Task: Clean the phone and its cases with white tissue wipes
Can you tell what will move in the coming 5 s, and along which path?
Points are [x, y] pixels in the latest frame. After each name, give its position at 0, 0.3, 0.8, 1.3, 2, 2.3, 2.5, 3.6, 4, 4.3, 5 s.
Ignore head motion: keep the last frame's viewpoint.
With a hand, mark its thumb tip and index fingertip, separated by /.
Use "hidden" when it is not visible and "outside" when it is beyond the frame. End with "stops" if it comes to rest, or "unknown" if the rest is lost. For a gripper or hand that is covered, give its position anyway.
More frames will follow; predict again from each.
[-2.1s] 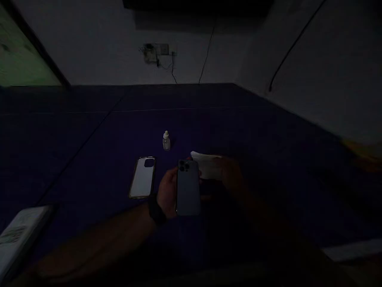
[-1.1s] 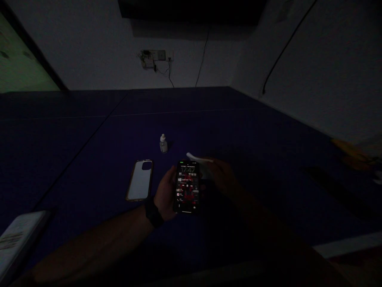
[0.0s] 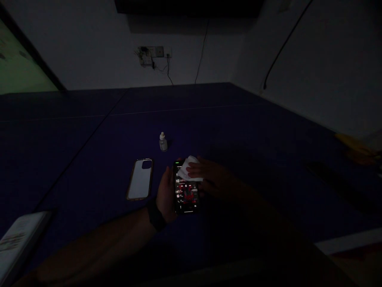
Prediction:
left hand: [171, 166]/[184, 160] [171, 167]/[184, 162] [172, 167]/[186, 164] [171, 166]/[185, 163] [173, 166]/[191, 167] [172, 166]/[187, 163] [172, 167]/[189, 167] stops
right hand: [198, 183]/[183, 176] [192, 182]/[177, 175] [192, 183]/[177, 177] [195, 183]/[179, 178] [197, 175]/[183, 167] [198, 177]/[185, 174] [194, 177]/[180, 168] [190, 186]/[174, 178] [190, 179]/[177, 169] [198, 182]/[183, 176] [193, 180]/[178, 169]

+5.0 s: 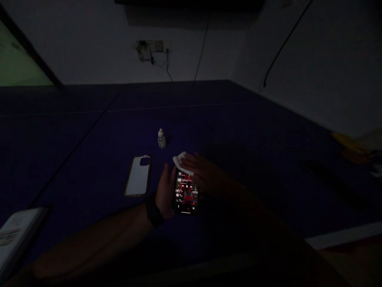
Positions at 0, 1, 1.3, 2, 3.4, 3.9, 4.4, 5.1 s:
white tissue wipe: [184, 163] [183, 164] [185, 172] [191, 172] [187, 168] [184, 174] [189, 167] [186, 168]
right hand: [191, 176]/[176, 166] [191, 179]/[176, 166] [190, 179]/[178, 174] [187, 174]/[183, 174] [190, 181]/[175, 174] [183, 203]/[170, 178] [183, 193]/[171, 181] [179, 205]/[167, 182]

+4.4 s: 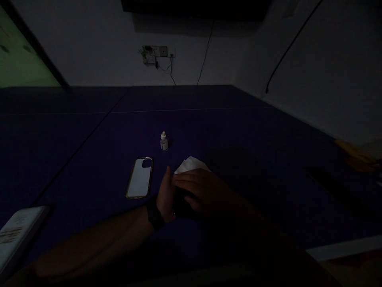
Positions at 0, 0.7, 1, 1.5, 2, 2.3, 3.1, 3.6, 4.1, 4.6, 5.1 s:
white tissue wipe: [191, 171] [188, 171] [187, 172] [186, 175] [189, 173] [186, 175] [187, 174] [189, 173] [190, 172] [190, 179] [189, 186]
left hand: [172, 166]/[192, 175] [170, 167]/[192, 177] [172, 167]/[193, 167] [171, 166]/[192, 168] [172, 166]/[193, 167] [172, 166]/[193, 169] [171, 166]/[191, 165] [171, 165]/[188, 162] [169, 165]/[185, 162] stops
right hand: [185, 197]/[173, 184] [180, 208]/[169, 185] [186, 191]/[179, 180] [185, 197]/[177, 182] [186, 190]/[181, 181] [182, 197]/[176, 183] [184, 196]/[178, 179] [188, 190]/[181, 175] [189, 191]/[182, 177] [189, 199]/[183, 188] [191, 191]/[184, 185]

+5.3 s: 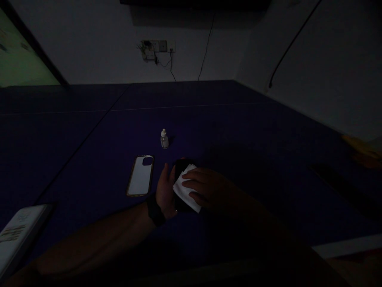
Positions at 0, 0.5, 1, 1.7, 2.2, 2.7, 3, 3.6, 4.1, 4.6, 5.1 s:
dark blue smartphone: [187, 185] [187, 185] [186, 185] [186, 185] [185, 184] [180, 178] [183, 180] stops
right hand: [190, 192]/[182, 186] [193, 191]/[185, 185] [191, 192]/[186, 191] [193, 199]/[186, 189] [191, 198]/[184, 191] [191, 194]/[183, 183] [189, 195]/[181, 184] [192, 193]/[184, 186] [192, 196]/[185, 187] [189, 200]/[183, 190] [189, 202]/[181, 189]

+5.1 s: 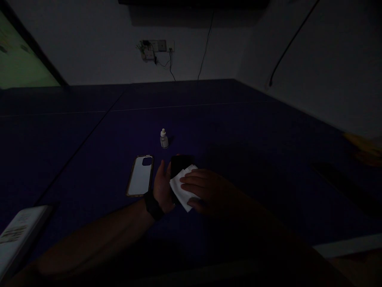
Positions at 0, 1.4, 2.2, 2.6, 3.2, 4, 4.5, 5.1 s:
white tissue wipe: [185, 187] [186, 181] [184, 180] [180, 181] [187, 184] [185, 186] [187, 189] [181, 198]
right hand: [189, 202]/[181, 189] [186, 200]/[176, 184] [185, 198]/[177, 181] [183, 200]/[175, 183] [187, 200]/[178, 189] [186, 205]/[178, 192] [187, 209]/[178, 199] [184, 218]/[177, 210]

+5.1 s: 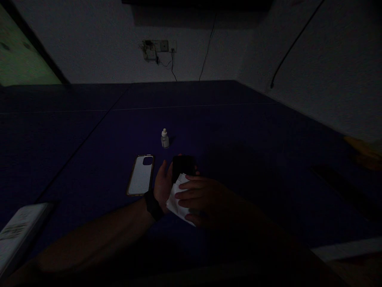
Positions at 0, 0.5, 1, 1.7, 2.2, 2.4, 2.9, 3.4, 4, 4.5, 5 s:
white tissue wipe: [181, 199] [179, 202] [179, 198] [183, 195] [180, 195] [186, 187] [189, 186] [189, 185] [181, 191] [184, 187] [185, 185]
right hand: [184, 218]/[177, 210] [183, 222]/[177, 213] [183, 215]/[176, 208] [185, 216]/[181, 209] [183, 218]/[176, 205] [187, 203]/[179, 194] [189, 201]/[181, 194] [189, 200]/[181, 192] [183, 212]/[172, 195] [186, 202]/[177, 192] [188, 198]/[180, 189]

